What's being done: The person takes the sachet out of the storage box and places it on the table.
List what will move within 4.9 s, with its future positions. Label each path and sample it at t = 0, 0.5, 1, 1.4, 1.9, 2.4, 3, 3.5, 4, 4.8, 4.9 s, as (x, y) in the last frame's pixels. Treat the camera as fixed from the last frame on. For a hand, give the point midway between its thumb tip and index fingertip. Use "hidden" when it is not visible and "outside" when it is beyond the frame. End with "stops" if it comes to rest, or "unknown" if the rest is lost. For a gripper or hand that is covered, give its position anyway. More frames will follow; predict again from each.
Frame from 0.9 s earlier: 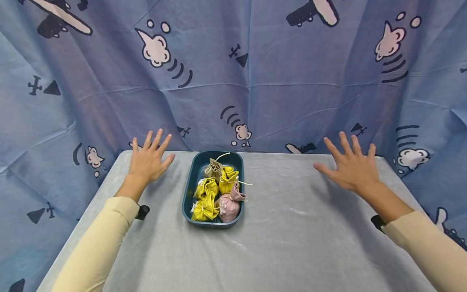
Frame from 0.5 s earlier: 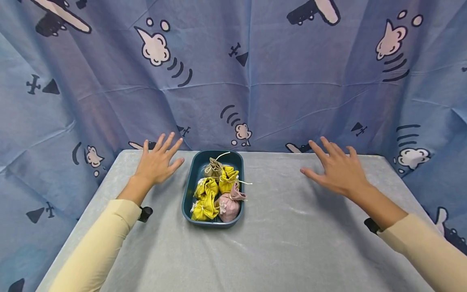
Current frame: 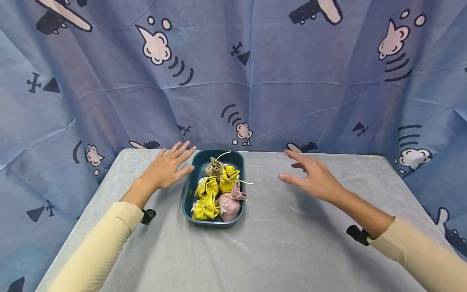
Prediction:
right hand: (290, 162) (274, 175) (257, 185) (249, 190) (243, 190) (233, 190) (228, 191) (227, 193) (226, 194) (234, 181) (237, 178)

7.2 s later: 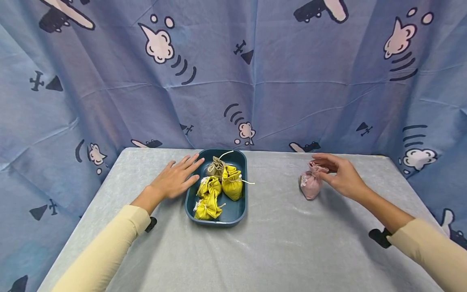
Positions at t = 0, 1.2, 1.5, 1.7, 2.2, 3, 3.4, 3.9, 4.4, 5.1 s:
right hand: (320, 165) (280, 162) (263, 166) (253, 168) (238, 173) (233, 177) (233, 178) (233, 177) (234, 177) (239, 171)

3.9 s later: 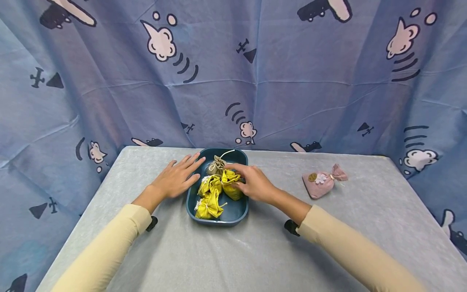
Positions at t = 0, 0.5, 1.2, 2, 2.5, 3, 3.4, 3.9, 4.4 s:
yellow sachet: (232, 184) (233, 185) (237, 180) (255, 166) (277, 166) (291, 172) (298, 176) stops
right hand: (235, 177) (236, 176) (240, 170) (260, 155) (283, 154) (297, 159) (305, 163) (310, 167) (306, 166)

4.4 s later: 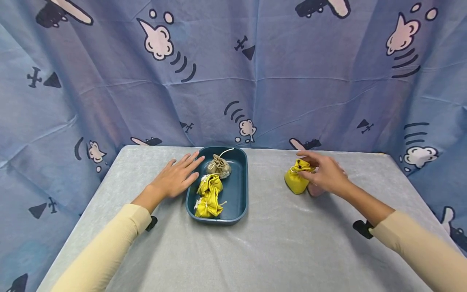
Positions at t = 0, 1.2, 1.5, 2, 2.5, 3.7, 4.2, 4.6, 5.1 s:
right hand: (305, 164) (242, 183) (233, 190) (222, 200) (216, 206) (212, 206) (214, 202) (216, 197) (226, 190)

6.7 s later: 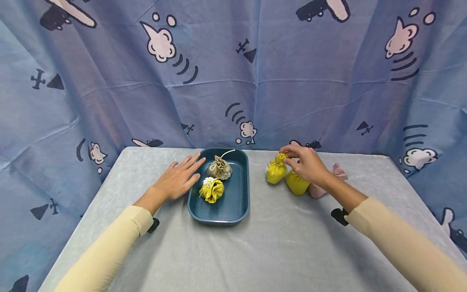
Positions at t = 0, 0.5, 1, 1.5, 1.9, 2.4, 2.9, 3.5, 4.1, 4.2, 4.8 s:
yellow sachet: (212, 190) (212, 190) (212, 190) (212, 190) (212, 190) (212, 190) (212, 190) (207, 191) (209, 193) (210, 194) (221, 195)
right hand: (289, 158) (293, 161) (283, 158) (259, 163) (239, 176) (222, 188) (218, 191) (217, 193) (219, 191) (220, 190) (230, 185)

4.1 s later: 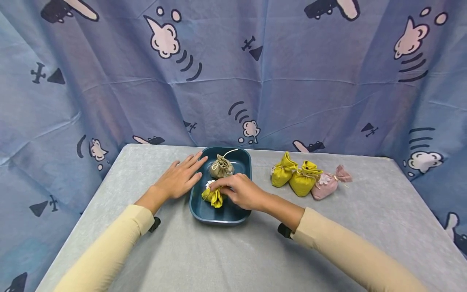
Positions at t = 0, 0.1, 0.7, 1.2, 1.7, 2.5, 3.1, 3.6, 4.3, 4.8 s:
yellow sachet: (213, 195) (214, 195) (225, 196) (239, 186) (262, 180) (299, 192) (300, 199) stops
right hand: (222, 191) (223, 190) (233, 185) (248, 173) (274, 167) (311, 180) (312, 187) (308, 182) (271, 161) (250, 158)

